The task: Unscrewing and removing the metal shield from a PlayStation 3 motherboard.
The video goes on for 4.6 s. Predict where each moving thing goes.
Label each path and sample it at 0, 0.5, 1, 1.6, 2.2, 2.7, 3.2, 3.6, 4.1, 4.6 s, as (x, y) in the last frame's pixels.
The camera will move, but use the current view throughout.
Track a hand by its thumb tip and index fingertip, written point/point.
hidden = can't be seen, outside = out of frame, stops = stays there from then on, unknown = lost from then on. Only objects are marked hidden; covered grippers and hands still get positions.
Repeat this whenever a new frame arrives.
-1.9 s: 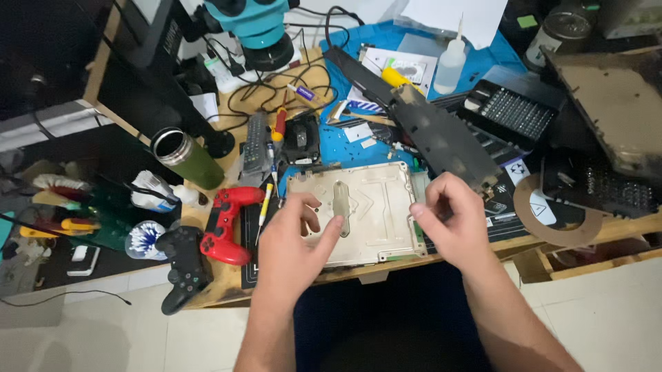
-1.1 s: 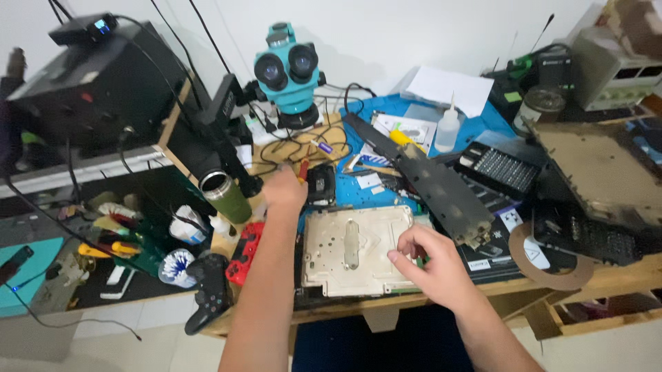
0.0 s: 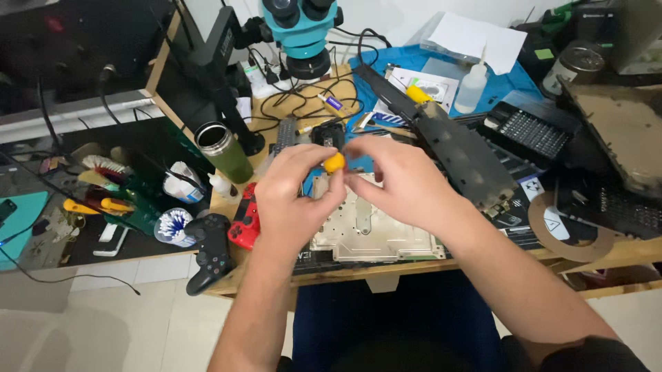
red and yellow screwdriver: (332, 164) (333, 178) (314, 210) (305, 219) (303, 218) (302, 218) (296, 220) (291, 218) (295, 231) hidden
left hand: (336, 169)/(336, 156) (318, 173)/(303, 151) (322, 234)/(319, 229) (312, 241)/(307, 239) (313, 240)/(308, 238) (313, 240)/(309, 239) (306, 240)/(310, 241) (310, 244)/(310, 244) (301, 246)/(307, 244) (307, 238)/(298, 244)
right hand: (348, 176)/(346, 152) (324, 189)/(314, 152) (305, 219)/(305, 197) (296, 227)/(302, 208) (294, 224)/(297, 207) (294, 223)/(296, 206) (284, 226)/(297, 208) (295, 242)/(292, 234) (290, 234)/(283, 222) (287, 217)/(284, 218)

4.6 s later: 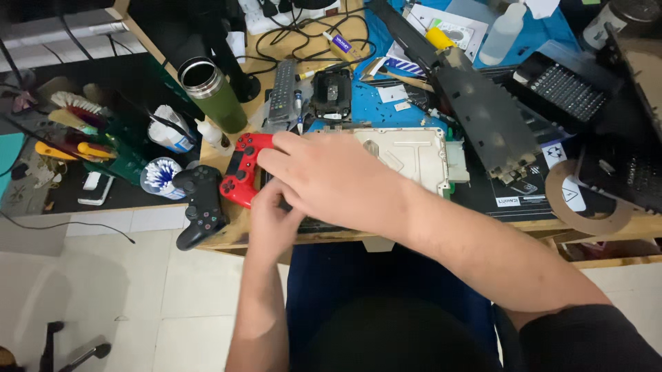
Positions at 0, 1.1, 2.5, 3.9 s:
red and yellow screwdriver: hidden hidden (396, 115) (489, 145)
left hand: (308, 195)/(298, 201) (299, 206)/(300, 215) (340, 157)/(333, 160) (402, 180)/(390, 172)
right hand: (287, 171)/(284, 172) (295, 191)/(269, 173) (386, 114)/(387, 93) (478, 137)/(488, 127)

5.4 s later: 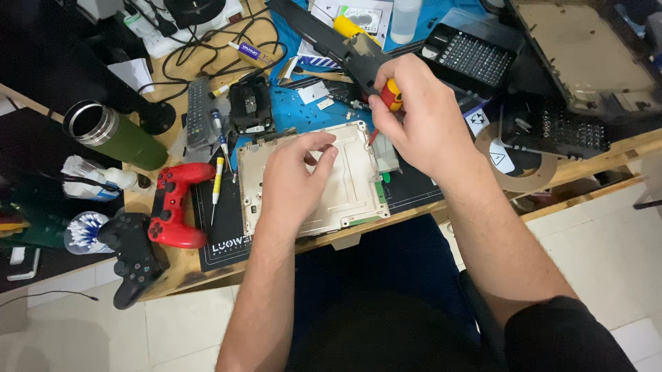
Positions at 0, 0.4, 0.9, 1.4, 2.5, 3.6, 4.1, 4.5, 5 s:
red and yellow screwdriver: (387, 104) (383, 105) (381, 107) (380, 96) (367, 97) (367, 101) (367, 97) (369, 95) (405, 51)
left hand: (332, 150)/(336, 140) (341, 150)/(345, 142) (374, 146)/(374, 135) (368, 135)/(370, 137) (385, 136)/(371, 128) (362, 131)/(356, 141) (370, 135)/(368, 135) (361, 139)/(356, 145) (313, 96)/(303, 108)
right hand: (377, 100)/(381, 89) (373, 105)/(375, 95) (387, 111)/(372, 95) (366, 101)/(380, 79) (359, 102)/(351, 78) (361, 113)/(343, 88) (341, 104)/(353, 80) (371, 111)/(355, 86) (416, 44)/(412, 15)

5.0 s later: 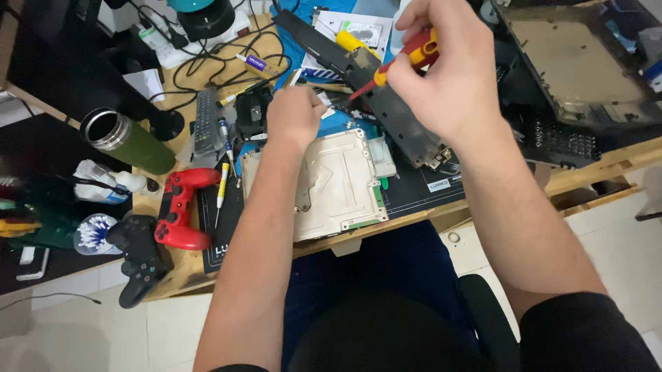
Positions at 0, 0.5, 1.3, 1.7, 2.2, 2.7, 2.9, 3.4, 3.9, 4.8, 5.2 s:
red and yellow screwdriver: (398, 64) (345, 102) (253, 106) (245, 106) (248, 106) (240, 107) (237, 108) (234, 110) stops
left hand: (315, 106)/(305, 117) (309, 98)/(307, 118) (263, 137)/(260, 139) (261, 138)/(264, 141) (263, 138)/(265, 139) (262, 136)/(266, 140) (261, 136)/(258, 146) (270, 136)/(251, 142) (261, 136)/(250, 149) (261, 135)/(259, 143) (255, 137)/(253, 145)
right hand: (409, 58)/(405, 32) (333, 85)/(342, 74) (236, 105)/(240, 90) (232, 112)/(234, 97) (235, 110)/(236, 94) (233, 110)/(232, 100) (234, 110)/(215, 104) (221, 100)/(228, 94) (237, 118)/(211, 98) (242, 111)/(218, 100) (241, 114)/(218, 101)

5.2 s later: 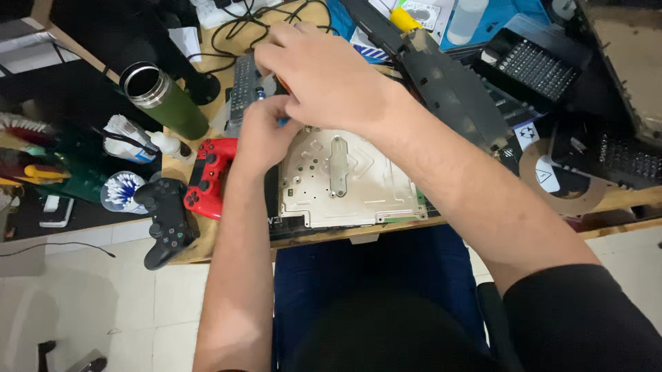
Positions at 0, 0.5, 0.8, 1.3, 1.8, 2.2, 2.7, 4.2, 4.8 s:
red and yellow screwdriver: (284, 87) (288, 85) (291, 83) (332, 50) (374, 36) (322, 71) (271, 96) (263, 94) hidden
left hand: (300, 115)/(297, 124) (312, 119)/(298, 121) (309, 126)/(304, 124) (310, 126)/(313, 129) (343, 81)/(337, 94) (314, 113)/(312, 107) (279, 127)/(281, 124) (275, 125)/(276, 129) (277, 122)/(272, 126)
right hand: (294, 90)/(274, 73) (290, 78)/(275, 66) (297, 93)/(275, 79) (334, 60)/(316, 32) (374, 47)/(365, 17) (319, 70)/(308, 42) (265, 101)/(262, 87) (257, 102)/(257, 86) (234, 109)/(248, 89)

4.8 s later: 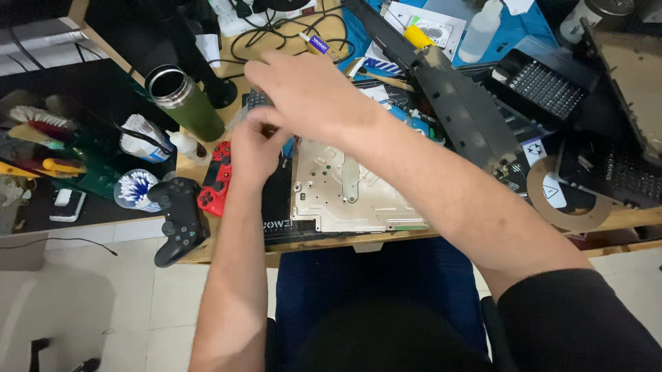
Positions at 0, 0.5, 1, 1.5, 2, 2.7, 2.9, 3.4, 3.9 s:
red and yellow screwdriver: hidden hidden (271, 98) hidden hidden hidden hidden hidden (353, 48)
left hand: (292, 125)/(288, 129) (290, 127)/(290, 135) (296, 126)/(285, 120) (295, 128)/(292, 133) (293, 125)/(277, 131) (290, 130)/(282, 128) (298, 135)/(286, 132) (297, 141)/(295, 138) (337, 102)/(335, 101)
right hand: (255, 110)/(270, 92) (285, 100)/(259, 87) (261, 109)/(265, 80) (284, 103)/(261, 87) (257, 105)/(258, 86) (276, 99)/(255, 88) (275, 91)/(263, 93) (273, 80)/(264, 79) (352, 12)/(354, 16)

